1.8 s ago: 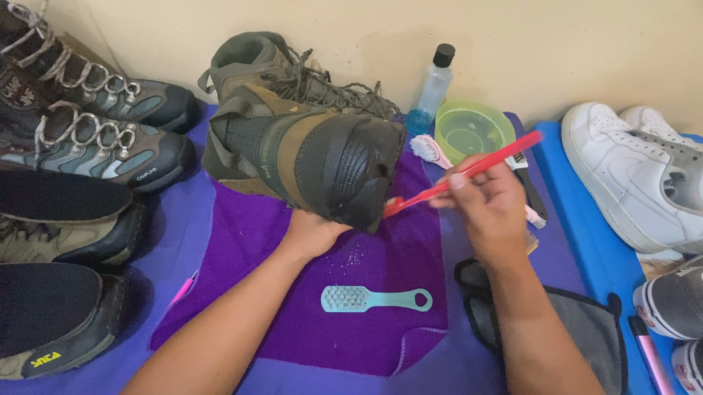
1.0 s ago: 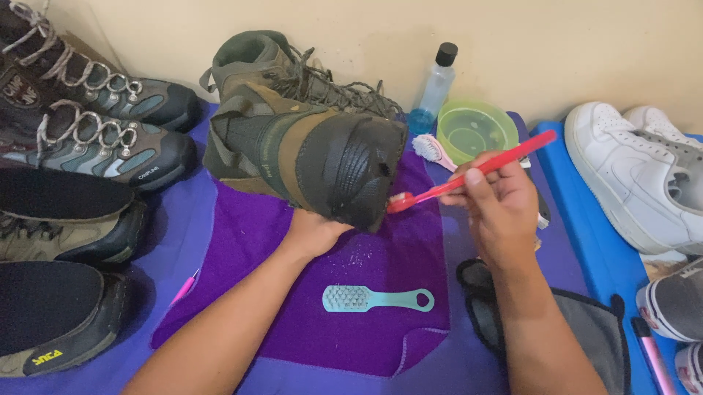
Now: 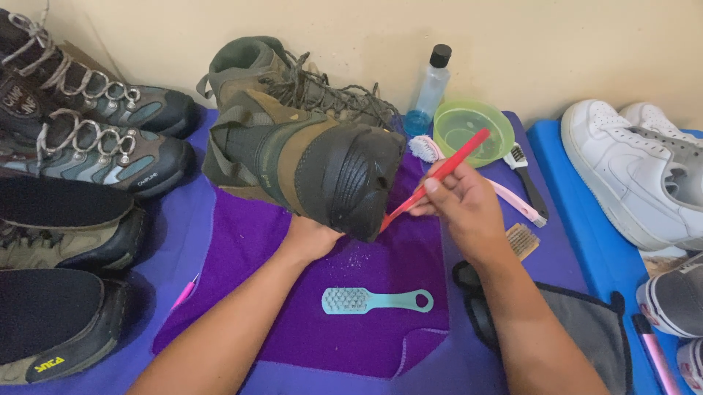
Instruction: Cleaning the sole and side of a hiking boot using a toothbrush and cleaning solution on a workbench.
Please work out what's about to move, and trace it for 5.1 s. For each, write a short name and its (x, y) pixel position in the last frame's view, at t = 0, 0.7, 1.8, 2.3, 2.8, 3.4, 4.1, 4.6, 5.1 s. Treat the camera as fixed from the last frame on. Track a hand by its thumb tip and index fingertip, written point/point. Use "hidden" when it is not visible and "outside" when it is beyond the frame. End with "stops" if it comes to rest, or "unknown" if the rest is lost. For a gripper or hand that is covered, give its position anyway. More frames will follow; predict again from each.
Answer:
olive hiking boot with black sole: (308, 169) (305, 168) (306, 168) (306, 168) (307, 168) (308, 169) (306, 168) (304, 164) (301, 116)
red toothbrush: (436, 180) (446, 174) (451, 173) (450, 177) (460, 171) (464, 172) (461, 175) (448, 179) (462, 186)
left hand: (362, 215)/(354, 206) (363, 214)/(355, 207) (363, 212)/(355, 206) (363, 212)/(355, 206) (362, 213)/(354, 207) (362, 211)/(354, 207) (362, 212)/(354, 208) (361, 211)/(352, 208) (350, 184)/(316, 148)
right hand: (434, 180)/(433, 174) (443, 174)/(439, 168) (448, 174)/(444, 170) (450, 175)/(446, 172) (452, 175)/(451, 170) (458, 176)/(455, 170) (453, 179)/(451, 173) (445, 182)/(444, 177) (477, 162)/(454, 178)

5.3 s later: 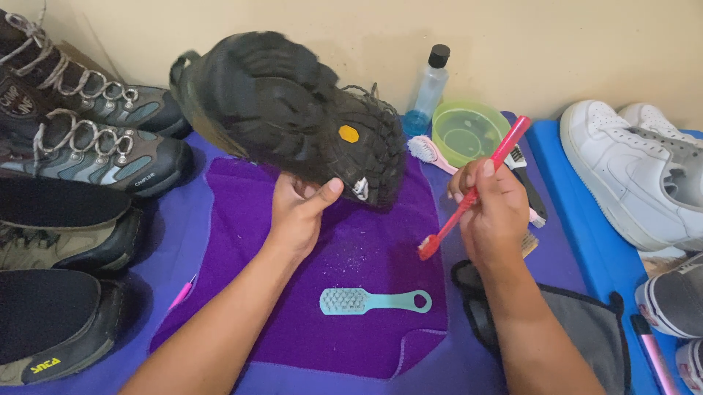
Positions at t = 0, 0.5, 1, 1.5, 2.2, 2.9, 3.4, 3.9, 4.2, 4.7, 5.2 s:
olive hiking boot with black sole: (297, 117) (311, 126) (326, 131) (329, 143) (324, 147) (322, 143) (326, 149) stops
red toothbrush: (476, 188) (442, 181) (446, 177) (434, 165) (455, 174) (483, 183) (508, 154) (531, 155) (526, 152) (542, 145) (530, 144)
left hand: (345, 177)/(323, 147) (359, 191)/(337, 155) (361, 187)/(357, 164) (354, 198)/(353, 213) (312, 165)/(231, 110) (315, 162)/(229, 115) (324, 168)/(248, 120) (320, 164)/(244, 119) stops
right hand: (489, 159)/(466, 179) (389, 226)/(428, 147) (386, 214)/(431, 142) (382, 205)/(418, 151) (447, 169)/(445, 173) (500, 148)/(474, 170) (539, 139)/(520, 146) (550, 147)/(540, 152) (540, 147)/(534, 147) (552, 143)/(549, 144) (551, 141)/(539, 143)

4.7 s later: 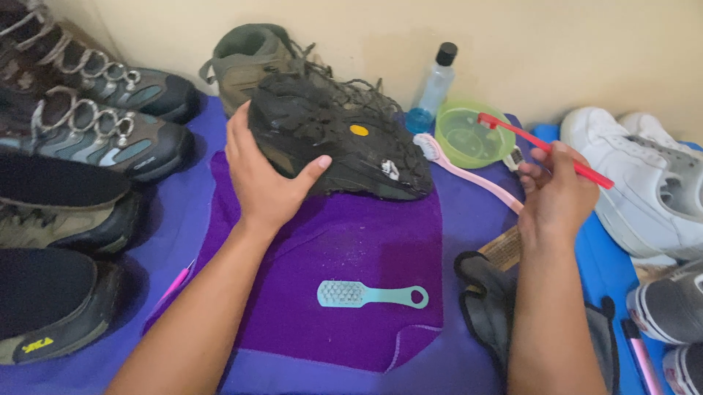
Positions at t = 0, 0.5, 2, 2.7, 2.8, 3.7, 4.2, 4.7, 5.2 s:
red toothbrush: (545, 147) (533, 145) (489, 161) (499, 167) (491, 167) (488, 179) stops
right hand: (555, 146)/(552, 146) (554, 143)/(543, 144) (485, 149)/(492, 159) (487, 154)/(492, 160) (480, 156)/(485, 160) (469, 168)/(477, 175) stops

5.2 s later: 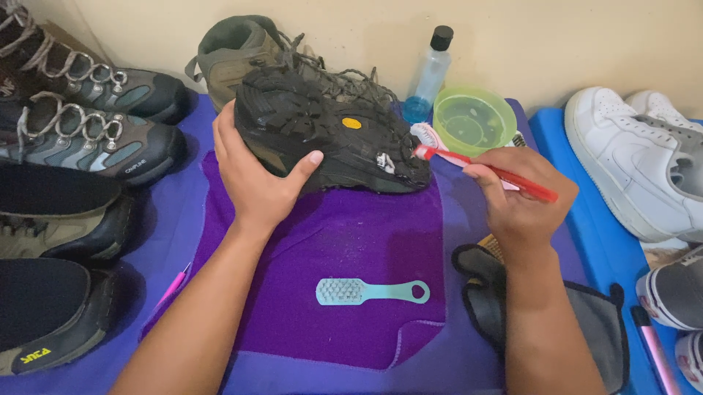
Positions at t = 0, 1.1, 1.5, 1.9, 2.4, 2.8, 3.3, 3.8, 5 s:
red toothbrush: (487, 170) (467, 168) (470, 169) (476, 169) (505, 174) (486, 169) (472, 170) (478, 168) (465, 173)
right hand: (464, 162)/(474, 169) (448, 166)/(455, 165) (450, 166)/(457, 166) (457, 162)/(464, 165) (519, 179)/(496, 159) (482, 156)/(477, 153) (465, 162)/(460, 161) (471, 160)/(465, 157) (462, 168)/(453, 163)

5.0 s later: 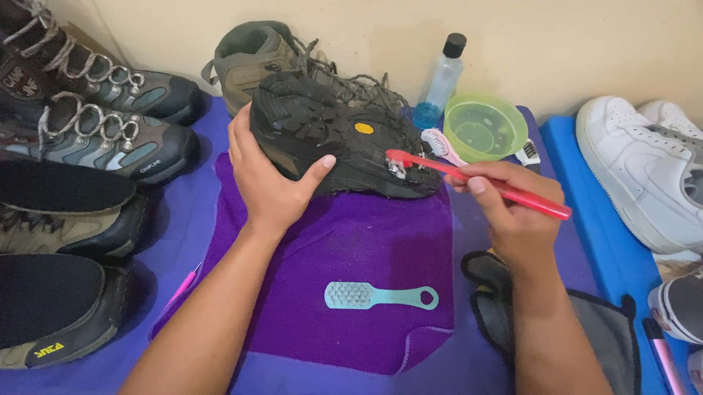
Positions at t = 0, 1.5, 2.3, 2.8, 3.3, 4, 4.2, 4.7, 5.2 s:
red toothbrush: (477, 180) (478, 182) (478, 182) (482, 186) (490, 185) (460, 177) (467, 181) (459, 182) (460, 186)
right hand: (474, 175)/(465, 169) (473, 174)/(467, 170) (472, 176)/(465, 171) (475, 173)/(470, 176) (481, 173)/(476, 170) (461, 183)/(451, 163) (466, 178)/(454, 167) (459, 186)/(448, 167) (464, 182)/(451, 173)

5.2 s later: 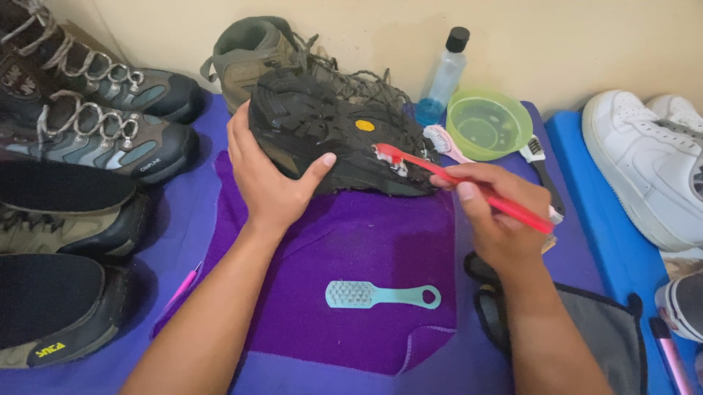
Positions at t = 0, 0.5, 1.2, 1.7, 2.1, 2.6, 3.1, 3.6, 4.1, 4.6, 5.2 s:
red toothbrush: (461, 184) (437, 176) (434, 179) (454, 173) (477, 175) (472, 177) (464, 186) (467, 193) (449, 199) stops
right hand: (465, 181)/(452, 172) (447, 191)/(430, 164) (443, 189)/(427, 169) (462, 180)/(443, 165) (482, 172)/(464, 161) (479, 175)/(463, 164) (473, 181)/(455, 175) (468, 191)/(451, 186) (450, 201)/(433, 196) (448, 205)/(431, 203) (450, 202)/(434, 198)

